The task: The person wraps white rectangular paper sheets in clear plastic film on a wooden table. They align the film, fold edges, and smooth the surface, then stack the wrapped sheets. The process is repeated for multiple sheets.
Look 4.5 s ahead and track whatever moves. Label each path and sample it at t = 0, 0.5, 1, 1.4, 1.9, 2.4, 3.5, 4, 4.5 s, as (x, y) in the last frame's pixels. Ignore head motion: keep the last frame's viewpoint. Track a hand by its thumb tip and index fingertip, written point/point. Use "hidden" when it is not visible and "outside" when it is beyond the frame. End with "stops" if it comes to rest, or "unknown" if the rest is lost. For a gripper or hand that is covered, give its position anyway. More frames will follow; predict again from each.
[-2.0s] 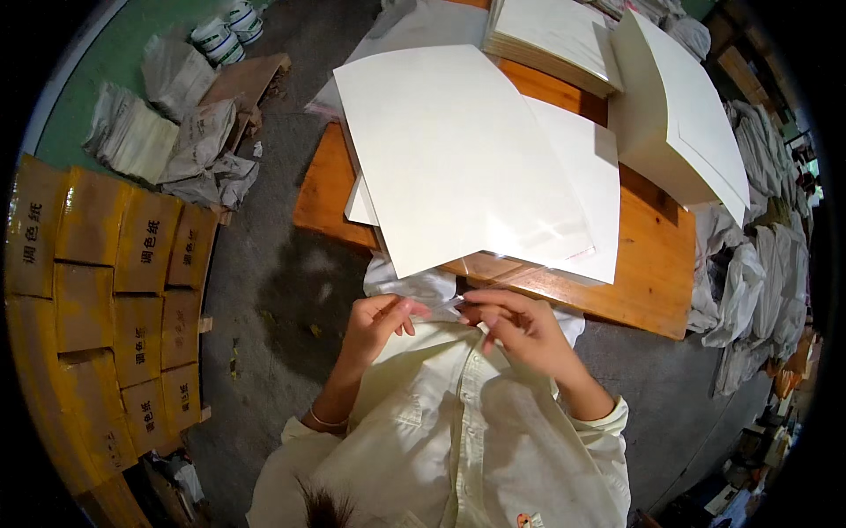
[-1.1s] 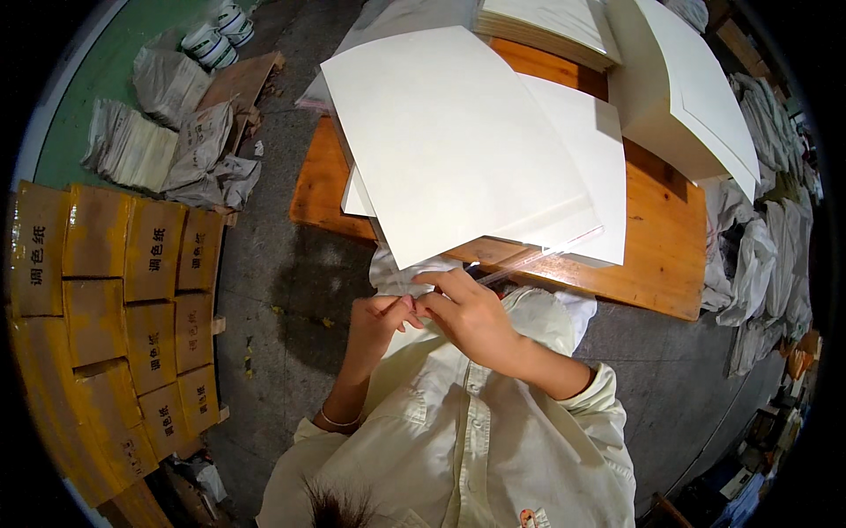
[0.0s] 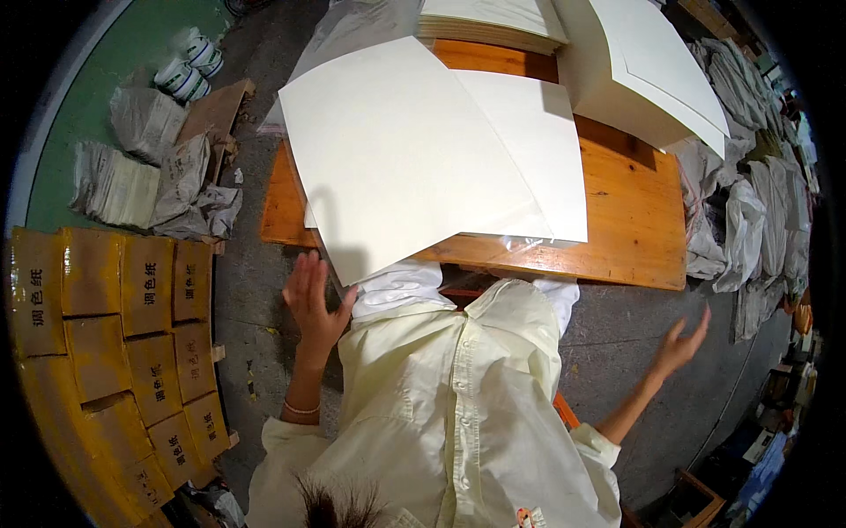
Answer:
white paper pack in clear plastic sleeve: (403, 156) (398, 147) (445, 156) (484, 155) (486, 158) stops
left hand: (351, 285)/(324, 262) (362, 270)/(365, 265) (360, 273)/(369, 263) (380, 263)/(379, 254) (377, 272)/(373, 265) (382, 272)/(380, 266) (377, 249)/(373, 244) (380, 244)/(369, 246) (383, 240)/(368, 238)
right hand: (684, 315)/(706, 306) (539, 243)/(521, 203) (553, 289)/(550, 283) (560, 296)/(565, 291) (571, 300)/(577, 298) (585, 288)/(587, 285) (582, 264)/(582, 258) (584, 259)/(592, 261) (580, 259)/(589, 259)

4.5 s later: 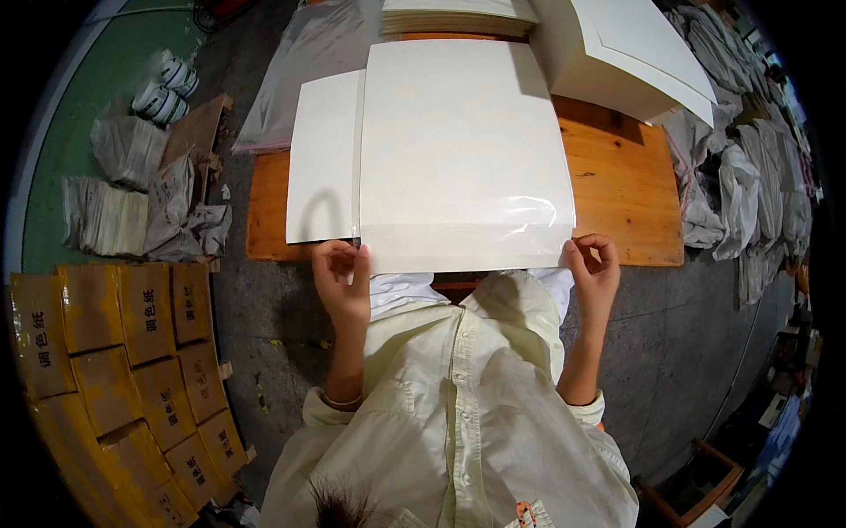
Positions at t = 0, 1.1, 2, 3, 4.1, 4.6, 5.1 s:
left hand: (364, 248)/(349, 248) (476, 288)/(486, 256) (427, 290)/(409, 225) (510, 266)/(521, 239) (489, 298)/(507, 257) (423, 258)/(415, 245) (373, 292)/(373, 286)
right hand: (570, 244)/(580, 242) (508, 284)/(505, 250) (580, 268)/(596, 221) (555, 275)/(556, 275) (522, 219)/(512, 195) stops

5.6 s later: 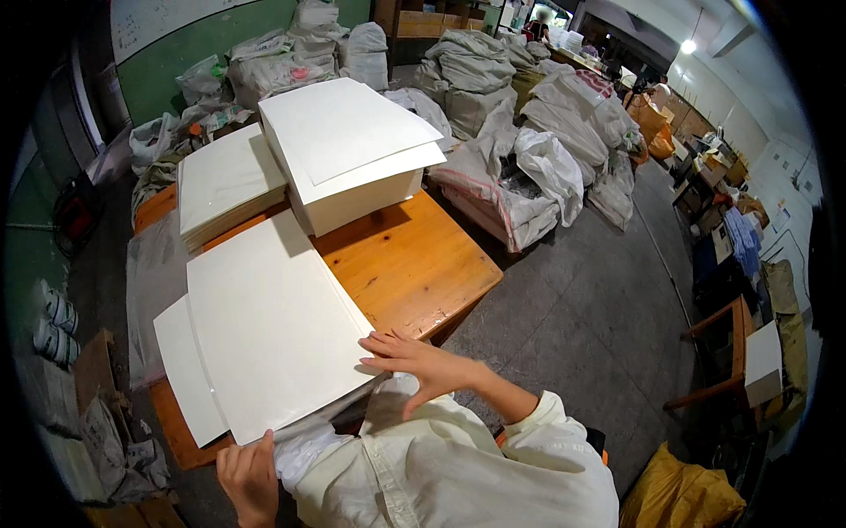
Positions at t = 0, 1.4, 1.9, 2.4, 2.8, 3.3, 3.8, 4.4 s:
left hand: (270, 447)/(267, 436) (252, 457)/(250, 450) (248, 454)/(248, 453) (243, 428)/(240, 425) (237, 412)/(235, 414) (234, 403)/(232, 404) (230, 403)/(224, 397) (355, 375)/(306, 338)
right hand: (402, 416)/(362, 363) (387, 380)/(382, 373) (387, 369)/(382, 366) (385, 334)/(383, 331) (375, 316)/(374, 313) (368, 312)/(372, 303) (365, 312)/(371, 285) (366, 317)/(360, 312)

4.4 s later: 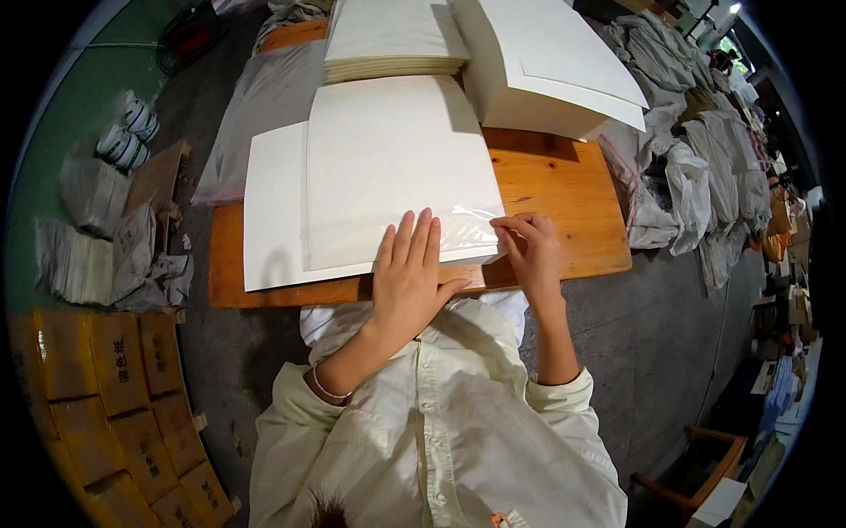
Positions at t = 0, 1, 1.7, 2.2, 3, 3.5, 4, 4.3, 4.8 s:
white paper pack in clear plastic sleeve: (400, 168) (398, 167) (420, 195) (450, 226) (380, 9) (394, 21) stops
left hand: (462, 284)/(435, 222) (358, 275)/(320, 222) (359, 312)/(381, 310) (388, 380)/(385, 350) (387, 278)/(356, 217) (385, 274)/(358, 218) unknown
right hand: (504, 232)/(501, 224) (455, 242)/(481, 199) (482, 314)/(455, 314) (510, 301)/(494, 302) (410, 37)/(406, 43) (422, 48)/(419, 56) (422, 56)/(409, 71) (416, 59)/(397, 63) (423, 58)/(413, 65)

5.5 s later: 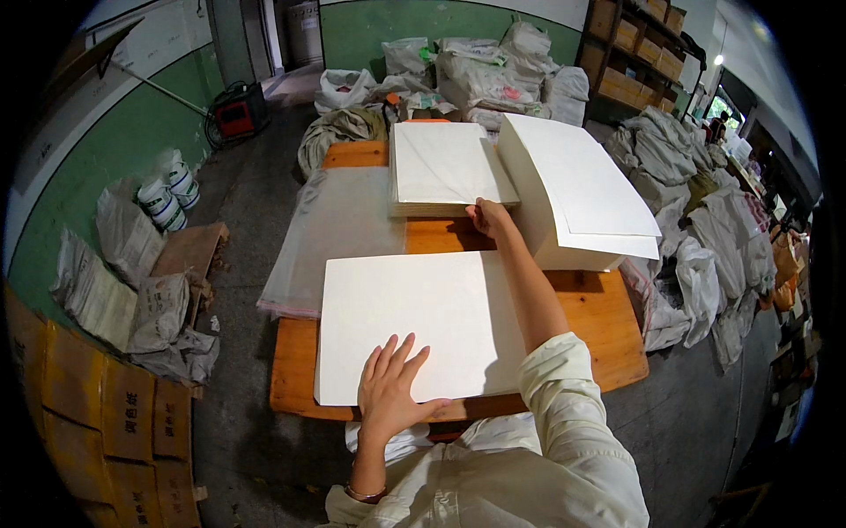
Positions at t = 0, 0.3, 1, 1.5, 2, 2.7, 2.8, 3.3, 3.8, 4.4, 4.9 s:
bunch of loose white paper sheets: (422, 325) (422, 325) (422, 325) (495, 338) (495, 344) (480, 312) (462, 302) (482, 298) (473, 296) (455, 293) (480, 299)
left hand: (448, 401)/(425, 350) (447, 403)/(423, 351) (449, 401)/(427, 349) (428, 396)/(412, 345) (422, 390)/(406, 337) (385, 299)/(420, 293) (374, 308)/(388, 295) (405, 311)/(415, 301) (393, 311)/(404, 299) (396, 316)/(408, 309) (410, 318)/(418, 318)
right hand: (476, 198)/(469, 206) (474, 194)/(466, 205) (491, 284)/(498, 251) (517, 315)/(522, 288) (512, 318)/(520, 293) (440, 344)/(450, 294) (416, 354)/(424, 301) (444, 340)/(463, 285) (438, 347)/(452, 289) unknown

